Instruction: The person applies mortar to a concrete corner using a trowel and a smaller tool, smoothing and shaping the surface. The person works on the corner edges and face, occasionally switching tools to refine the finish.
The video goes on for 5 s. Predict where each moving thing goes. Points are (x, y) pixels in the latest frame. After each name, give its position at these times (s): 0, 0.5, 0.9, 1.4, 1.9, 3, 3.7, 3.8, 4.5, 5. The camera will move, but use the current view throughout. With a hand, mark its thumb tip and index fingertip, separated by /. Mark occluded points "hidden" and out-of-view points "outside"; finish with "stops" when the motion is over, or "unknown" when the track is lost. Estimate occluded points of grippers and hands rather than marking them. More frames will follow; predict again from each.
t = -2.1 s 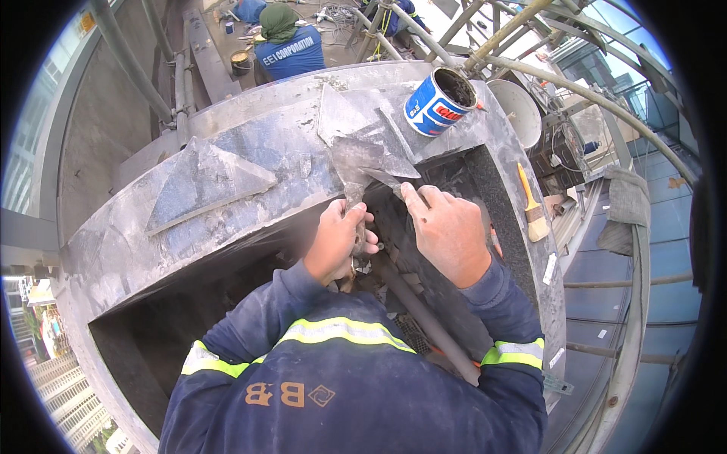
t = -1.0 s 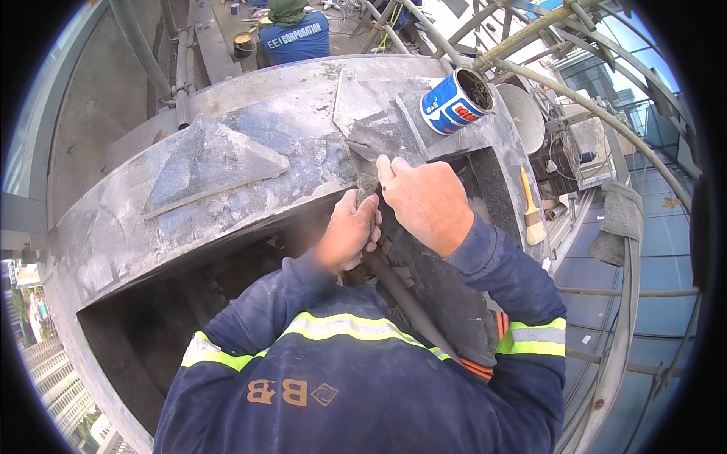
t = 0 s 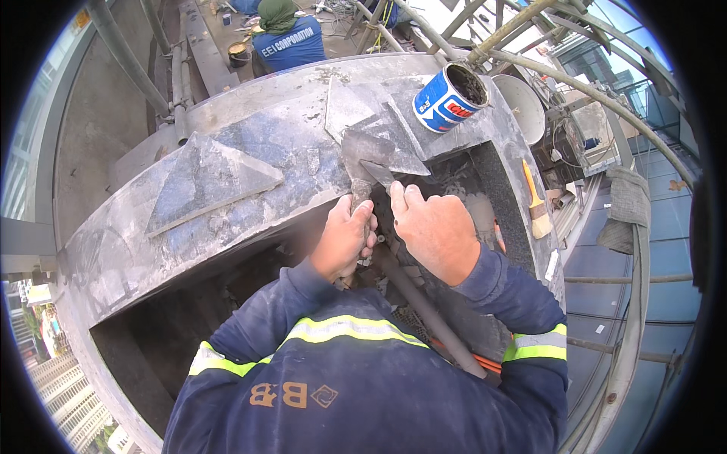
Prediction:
wide metal scraper: (360, 178) (353, 179) (352, 179) (355, 156) (356, 174) (358, 177) (345, 176) (347, 162) (358, 162) (366, 179)
narrow metal putty knife: (384, 178) (377, 185) (380, 170) (380, 169) (379, 168) (400, 157) (360, 164) (356, 135) (466, 169) (403, 186)
left hand: (372, 201)/(369, 208) (360, 200)/(359, 208) (359, 199)/(358, 205) (348, 193)/(357, 203) (357, 196)/(357, 207) (364, 202)/(364, 210) (361, 196)/(363, 206) (363, 194)/(366, 205) (343, 206)/(342, 188) (348, 221)/(350, 192)
right hand: (413, 199)/(404, 168) (386, 210)/(390, 194) (384, 206)/(386, 184) (364, 208)/(361, 195) (399, 193)/(401, 180) (415, 199)/(405, 170) (380, 197)/(367, 166) (378, 169)/(368, 140) (482, 164)/(455, 162) (421, 195)/(392, 211)

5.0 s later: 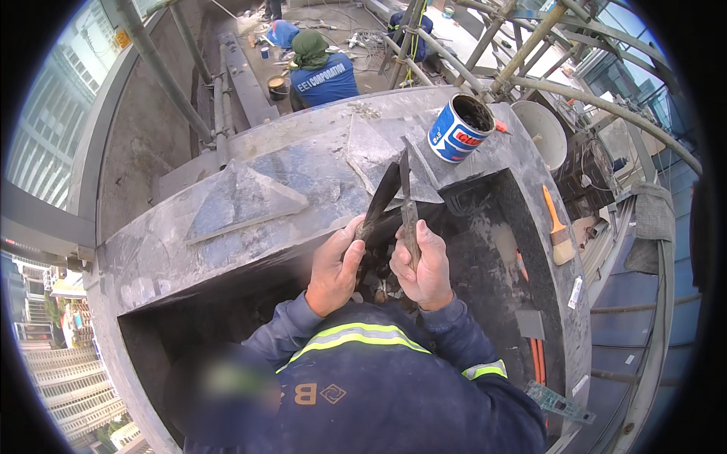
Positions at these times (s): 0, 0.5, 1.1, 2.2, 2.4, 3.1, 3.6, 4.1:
wide metal scraper: (377, 207) (391, 212) (401, 222) (283, 270) (284, 268) (248, 287) (156, 360) (157, 371)
narrow metal putty knife: (409, 212) (481, 231) (440, 259) (313, 262) (322, 259) (278, 274) (161, 343) (158, 360)
orange-handled paintbrush: (557, 226) (557, 226) (557, 226) (557, 226) (557, 226) (565, 225) (290, 127) (65, 283)
left hand: (360, 244)/(363, 219) (377, 248)/(370, 213) (402, 257)/(389, 242) (332, 290)/(304, 269) (340, 293)/(310, 263) (303, 299)/(268, 283) (183, 364)/(163, 350) (175, 380)/(157, 370)
right hand: (426, 221)/(400, 236) (482, 261)/(469, 246) (433, 286)/(455, 260) (343, 293)/(321, 255) (348, 309)/(336, 256) (563, 221)/(566, 221) (368, 116)/(342, 84) (71, 277)/(68, 279)

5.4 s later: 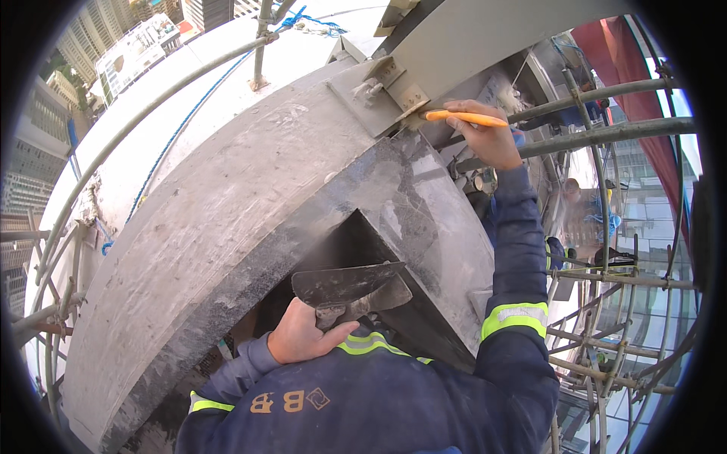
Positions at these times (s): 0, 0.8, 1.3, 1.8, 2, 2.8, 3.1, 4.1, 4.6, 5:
wide metal scraper: (336, 295) (330, 278) (346, 288) (341, 297) (385, 299) (487, 383) (502, 378) (514, 415) (498, 413) hidden
narrow metal putty knife: (375, 301) (364, 291) (376, 301) (367, 314) (391, 318) (474, 398) (497, 390) (500, 426) (494, 418) hidden
orange-handled paintbrush: (449, 116) (429, 130) (540, 240) (528, 383) (503, 413) (483, 443) stops
left hand: (354, 325)/(350, 293) (352, 320)/(343, 284) (354, 325)/(353, 286) (346, 335)/(344, 300) (389, 341)/(389, 307) (470, 411)/(474, 389) (488, 404)/(492, 385) (485, 421)/(493, 397) (462, 420)/(474, 413) (449, 379)/(462, 372)
right hand: (452, 124)/(447, 112) (431, 129)/(427, 119) (542, 244)/(550, 229) (535, 376)/(551, 353) (500, 411)/(524, 390) (494, 436)/(501, 439) (487, 409)/(498, 398) (492, 426)/(503, 425) (491, 416)/(495, 422) (505, 412)/(511, 413)

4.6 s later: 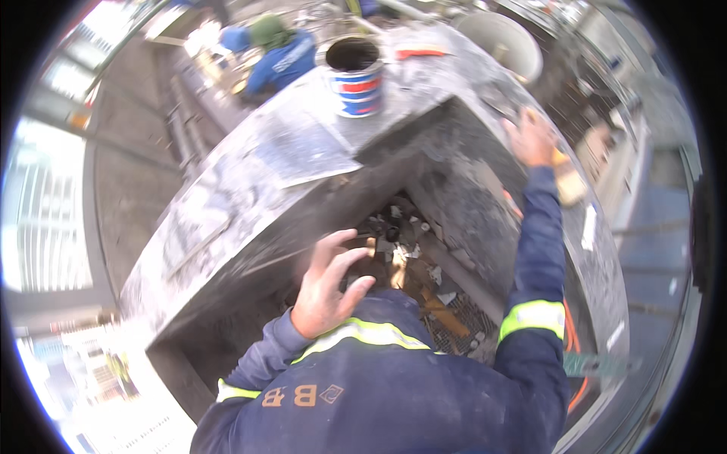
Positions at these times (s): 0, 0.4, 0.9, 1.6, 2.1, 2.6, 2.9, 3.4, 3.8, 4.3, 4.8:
left hand: (369, 279)/(362, 250) (224, 332)/(206, 325) (174, 405)/(164, 402) (179, 410)/(172, 407) (149, 409)/(148, 402) (287, 371)/(284, 353) (368, 350)/(373, 336) (326, 288)/(330, 286) (312, 303)/(306, 294) (335, 285)/(332, 279) (320, 284)/(319, 277)
right hand: (504, 121)/(525, 111) (429, 140)/(449, 117) (184, 300)/(155, 284) (180, 299)/(154, 277) (154, 311)/(140, 307) (414, 329)/(423, 309) (450, 374)/(491, 359) (399, 372)/(400, 371) (374, 396)/(374, 399) (374, 405)/(374, 405) (349, 407)/(343, 407)

